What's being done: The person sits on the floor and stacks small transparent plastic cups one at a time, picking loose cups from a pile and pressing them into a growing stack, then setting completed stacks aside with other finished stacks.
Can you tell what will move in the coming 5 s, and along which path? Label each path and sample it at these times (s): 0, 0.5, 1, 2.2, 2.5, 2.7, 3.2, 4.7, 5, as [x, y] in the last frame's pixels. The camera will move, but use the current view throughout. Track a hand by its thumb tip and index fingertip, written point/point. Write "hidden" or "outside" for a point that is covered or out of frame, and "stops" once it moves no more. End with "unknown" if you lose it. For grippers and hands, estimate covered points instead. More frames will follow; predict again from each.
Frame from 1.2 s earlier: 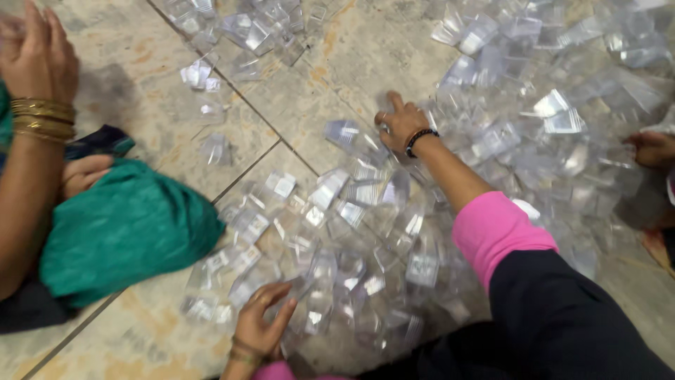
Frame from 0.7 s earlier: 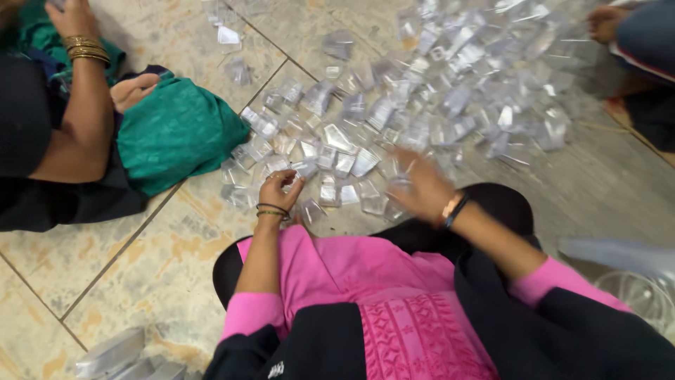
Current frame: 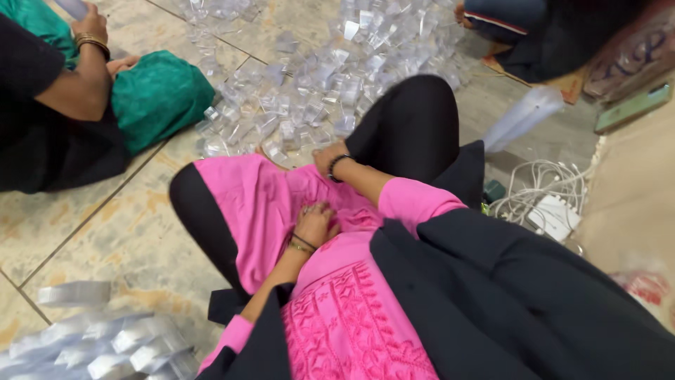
small clear plastic cup: hidden hidden hidden [297, 156] [297, 156] [297, 156] [324, 131] [306, 157] [312, 169]
small clear plastic cup: hidden hidden hidden [261, 127] [272, 161] [274, 163] [270, 145] [305, 166] hidden
left hand: [341, 223]/[336, 210] [339, 236]/[330, 232] [331, 215]/[329, 213] [269, 114]/[255, 115] [275, 166]/[258, 155] [277, 168]/[260, 150] [282, 140]/[267, 138] [293, 150]/[308, 155] [282, 152]/[286, 157]
right hand: [313, 158]/[315, 153] [327, 189]/[332, 187] [324, 198]/[327, 198] [316, 190]/[317, 182] [330, 166]/[333, 160] [315, 168]/[313, 165] [323, 134]/[322, 132] [319, 168]/[312, 163] [323, 186]/[317, 184]

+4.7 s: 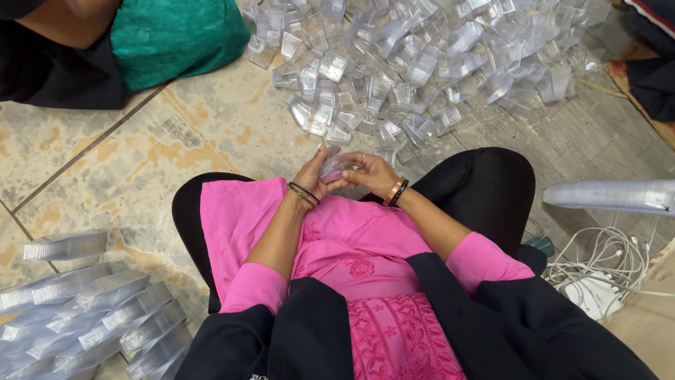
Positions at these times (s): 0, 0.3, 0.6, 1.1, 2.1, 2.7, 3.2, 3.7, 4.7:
short stack of clear plastic cups: [339, 132] [339, 132] [332, 133] [320, 129] [318, 153] [304, 151] [322, 152] [319, 154] [327, 154]
small clear plastic cup: hidden hidden hidden hidden hidden [324, 106] [343, 130] hidden hidden
left hand: [322, 147]/[338, 152] [309, 141]/[312, 143] [302, 136]/[300, 135] [318, 138]/[313, 127] [317, 139]/[317, 130] [296, 134]/[296, 136] [303, 129]/[321, 129] [301, 132]/[330, 137] [292, 125]/[317, 125]
right hand: [347, 175]/[341, 163] [346, 188]/[340, 182] [334, 151]/[329, 143] [336, 141]/[336, 144] [356, 130]/[351, 126] [327, 105]/[324, 100] [350, 124]/[349, 124] [347, 142]/[344, 133] [339, 162]/[337, 151]

